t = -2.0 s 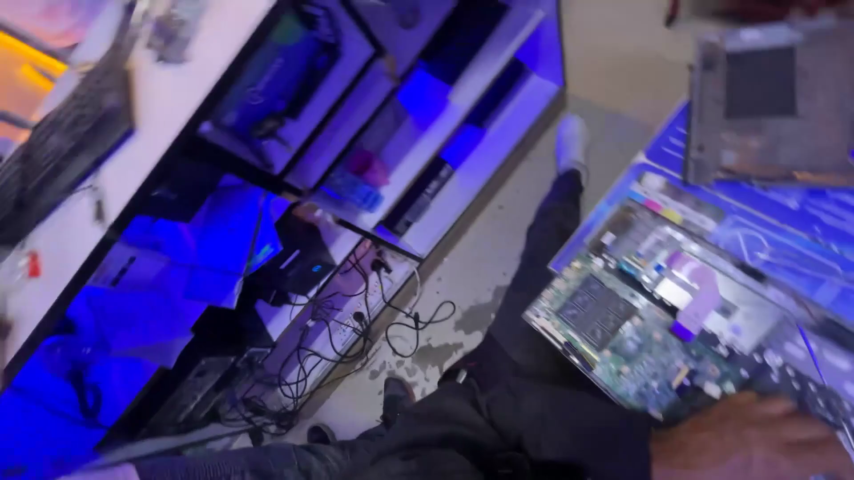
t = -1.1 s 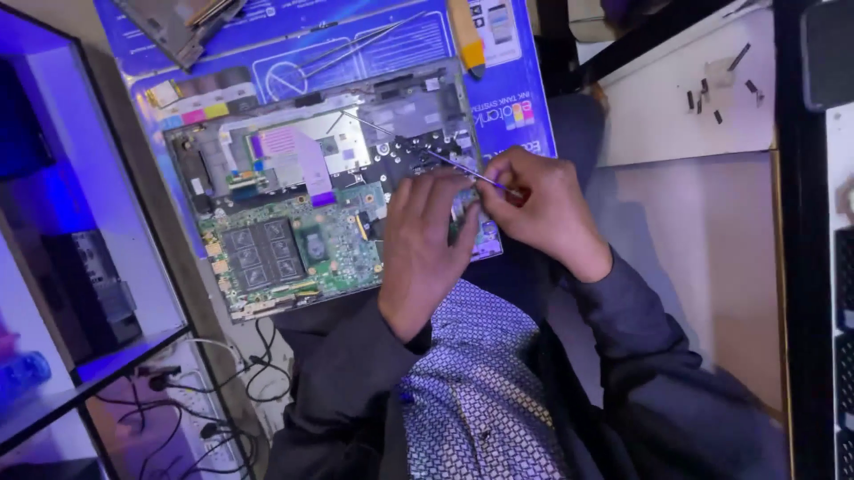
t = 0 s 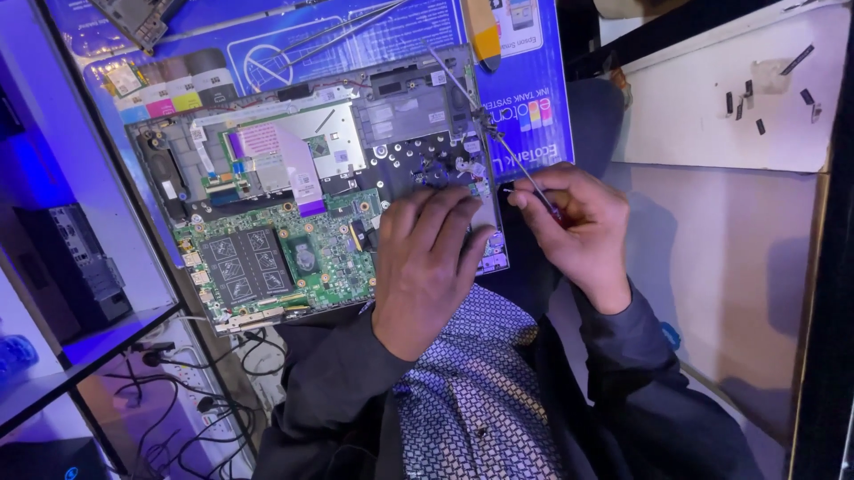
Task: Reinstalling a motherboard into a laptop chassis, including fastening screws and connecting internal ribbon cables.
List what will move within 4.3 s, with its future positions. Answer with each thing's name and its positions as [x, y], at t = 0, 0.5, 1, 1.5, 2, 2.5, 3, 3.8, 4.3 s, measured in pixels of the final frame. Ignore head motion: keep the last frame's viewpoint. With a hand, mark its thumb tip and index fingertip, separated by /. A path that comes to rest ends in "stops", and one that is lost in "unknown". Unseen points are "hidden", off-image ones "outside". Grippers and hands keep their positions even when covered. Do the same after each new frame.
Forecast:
long thin screwdriver with red handle: [514, 157] [515, 151] [495, 179] [471, 184] [469, 188] [456, 194] [454, 192] [452, 180] [454, 183]
open laptop chassis with motherboard: [320, 189] [325, 174] [325, 167] [326, 162] [322, 159] [331, 153] [326, 155] stops
left hand: [499, 223]/[480, 200] [506, 231]/[479, 192] [495, 230]/[477, 187] [493, 228]/[479, 183] [490, 227]/[483, 180] [490, 228]/[487, 172] [489, 228]/[485, 186] [489, 231]/[484, 186] [483, 234]/[490, 186]
right hand: [514, 195]/[518, 187] [516, 200]/[523, 187] [504, 205]/[512, 195] [494, 204]/[504, 192] [501, 206]/[501, 188] [503, 226]/[499, 189] [510, 223]/[501, 187] [510, 216]/[500, 180] [513, 210]/[501, 175]

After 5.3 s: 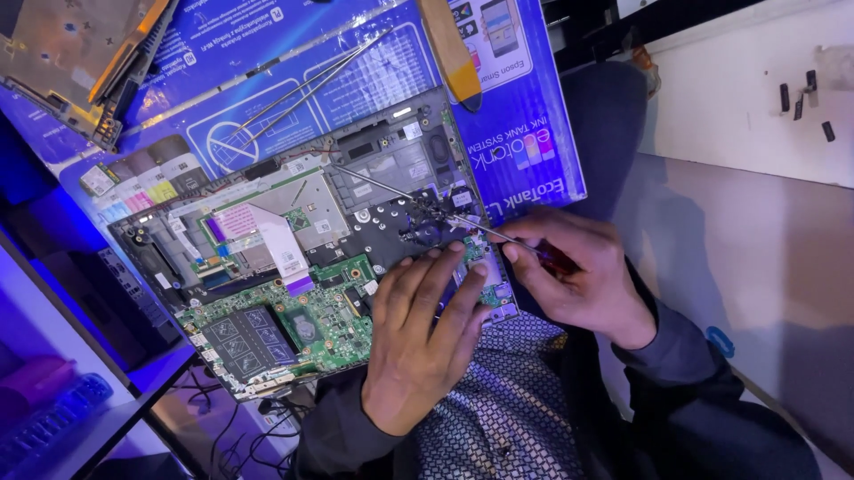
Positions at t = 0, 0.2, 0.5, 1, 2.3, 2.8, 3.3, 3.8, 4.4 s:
long thin screwdriver with red handle: [467, 221] [475, 222] [462, 217] [456, 232] [495, 198] [514, 183] [546, 176] [539, 187] [492, 216]
tiny metal piece: hidden hidden hidden hidden [511, 255] [521, 243] [531, 252] [531, 250] [502, 258]
left hand: [487, 308]/[479, 263] [487, 306]/[472, 268] [489, 308]/[472, 271] [489, 315]/[475, 276] [489, 312]/[470, 276] stops
right hand: [510, 251]/[504, 236] [508, 256]/[509, 241] [486, 270]/[509, 244] [500, 267]/[513, 256] [525, 259]/[533, 254] [531, 252]/[530, 226] [545, 249]/[544, 234] [541, 254]/[541, 241] [510, 267]/[519, 252]

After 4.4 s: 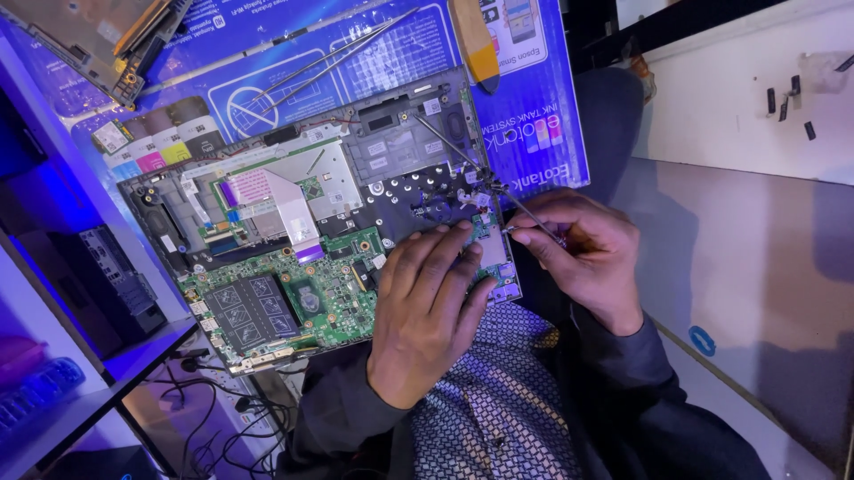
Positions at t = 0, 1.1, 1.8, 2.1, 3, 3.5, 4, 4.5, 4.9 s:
long thin screwdriver with red handle: [499, 188] [484, 181] [481, 186] [544, 168] [591, 205] [579, 211] [566, 215] [537, 230] [529, 235]
open laptop chassis with motherboard: [322, 219] [320, 220] [320, 224] [319, 227] [313, 245] stops
tiny metal piece: [507, 229] [505, 230] [507, 232] [537, 226] [561, 263] [559, 266] [554, 267] [537, 276] [527, 281]
left hand: [495, 280]/[477, 244] [493, 280]/[476, 245] [493, 281]/[475, 248] [494, 287]/[476, 250] [471, 309]/[456, 276] [472, 299]/[459, 255] stops
right hand: [514, 239]/[525, 223] [513, 232]/[512, 218] [518, 237]/[520, 226] [549, 232]/[554, 219] [573, 266]/[580, 261] [567, 270]/[574, 261] [563, 270]/[566, 261] [545, 277]/[546, 265] [539, 283]/[542, 271]

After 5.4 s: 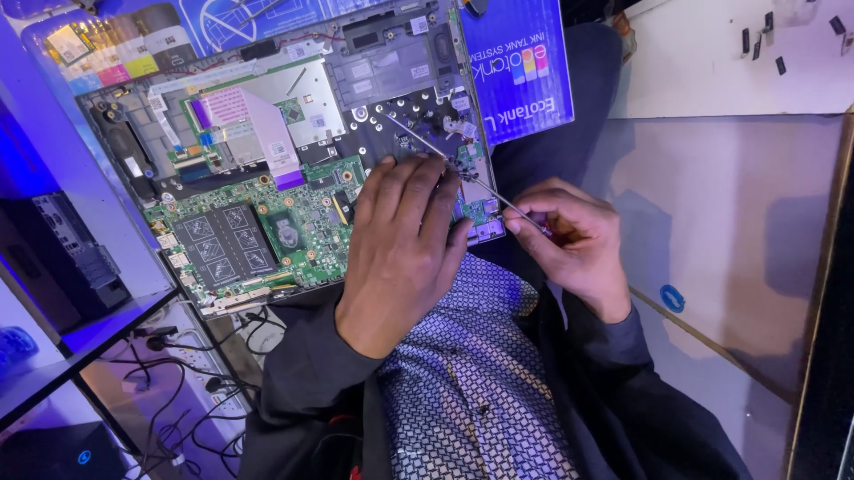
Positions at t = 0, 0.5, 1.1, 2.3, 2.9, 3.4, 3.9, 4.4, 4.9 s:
long thin screwdriver with red handle: [478, 183] [468, 184] [486, 169] [469, 155] [468, 155] [463, 165] [463, 161] [469, 160] [478, 159]
left hand: [469, 220]/[457, 175] [468, 217]/[454, 176] [468, 216]/[457, 173] [475, 226]/[477, 209] [479, 218]/[480, 199] [477, 218]/[481, 200] [492, 228]/[486, 213] [499, 224]/[496, 203] [503, 228]/[505, 214]
right hand: [509, 224]/[511, 213] [507, 225]/[506, 217] [524, 216]/[529, 208] [502, 214]/[509, 201] [500, 214]/[508, 202] [495, 220]/[505, 210] [500, 216]/[506, 212] [505, 215]/[510, 207] [513, 212]/[516, 206]

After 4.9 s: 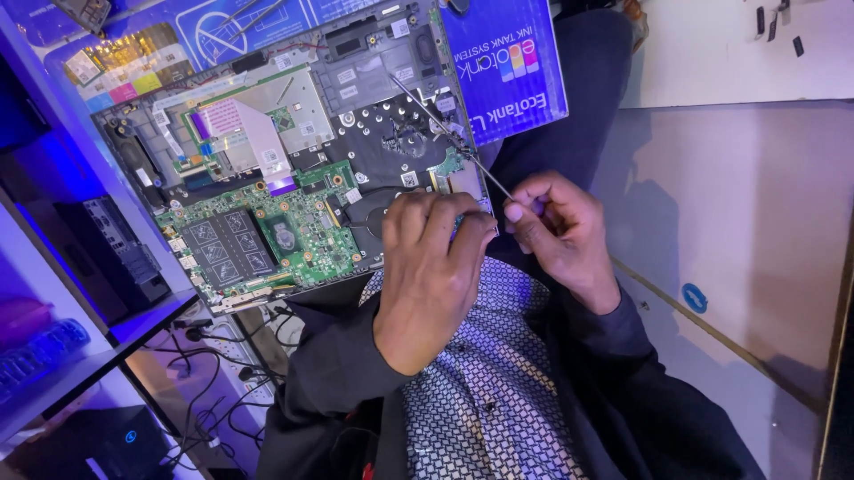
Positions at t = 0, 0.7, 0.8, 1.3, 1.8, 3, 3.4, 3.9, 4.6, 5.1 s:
long thin screwdriver with red handle: [474, 159] [484, 148] [484, 149] [482, 147] [488, 141] [575, 147] [634, 150] [647, 155] [644, 173] [484, 283]
open laptop chassis with motherboard: [296, 152] [303, 146] [302, 147] [304, 144] [302, 144] [298, 170] stops
left hand: [490, 231]/[490, 218] [480, 228]/[476, 216] [477, 221]/[476, 212] [475, 224]/[477, 214] [475, 228]/[480, 221] [377, 298]/[380, 301] [352, 301]/[362, 297] [341, 300]/[346, 298] [352, 302]/[362, 298] [443, 304]/[447, 303]
right hand: [510, 213]/[513, 206] [520, 196]/[522, 198] [519, 195]/[522, 196] [518, 191]/[520, 192] [520, 187]/[523, 190] [561, 197]/[553, 210] [571, 205]/[563, 231] [572, 201]/[567, 236] [561, 208]/[566, 249] [471, 294]/[475, 285]

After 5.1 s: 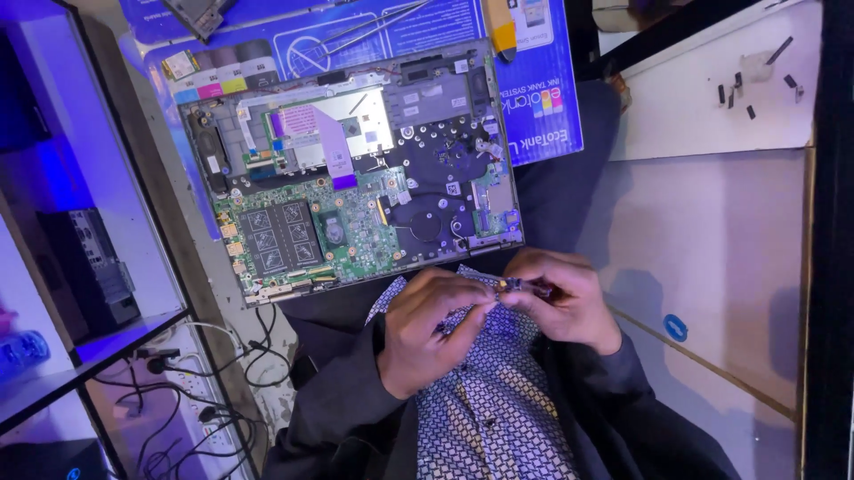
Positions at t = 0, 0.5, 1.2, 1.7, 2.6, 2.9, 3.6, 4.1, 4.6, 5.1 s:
long thin screwdriver with red handle: [514, 285] [587, 110] [591, 92] [643, 65] [686, 150] [686, 144] [686, 137] [683, 131] [682, 115] [616, 110]
left hand: [483, 298]/[487, 297] outside outside [429, 385]/[437, 368] [488, 314]/[490, 312] [491, 313]/[490, 312] [484, 316]/[484, 314] [482, 321]/[482, 319] [481, 323]/[478, 322] [457, 338]/[459, 322]
right hand: [503, 294]/[504, 289] [577, 121]/[591, 125] [557, 125]/[567, 124] [592, 113]/[585, 120] [624, 151]/[596, 134] [623, 145]/[597, 134] [625, 143]/[597, 137] [623, 140]/[596, 138] [621, 135]/[594, 132] [612, 182]/[628, 156]

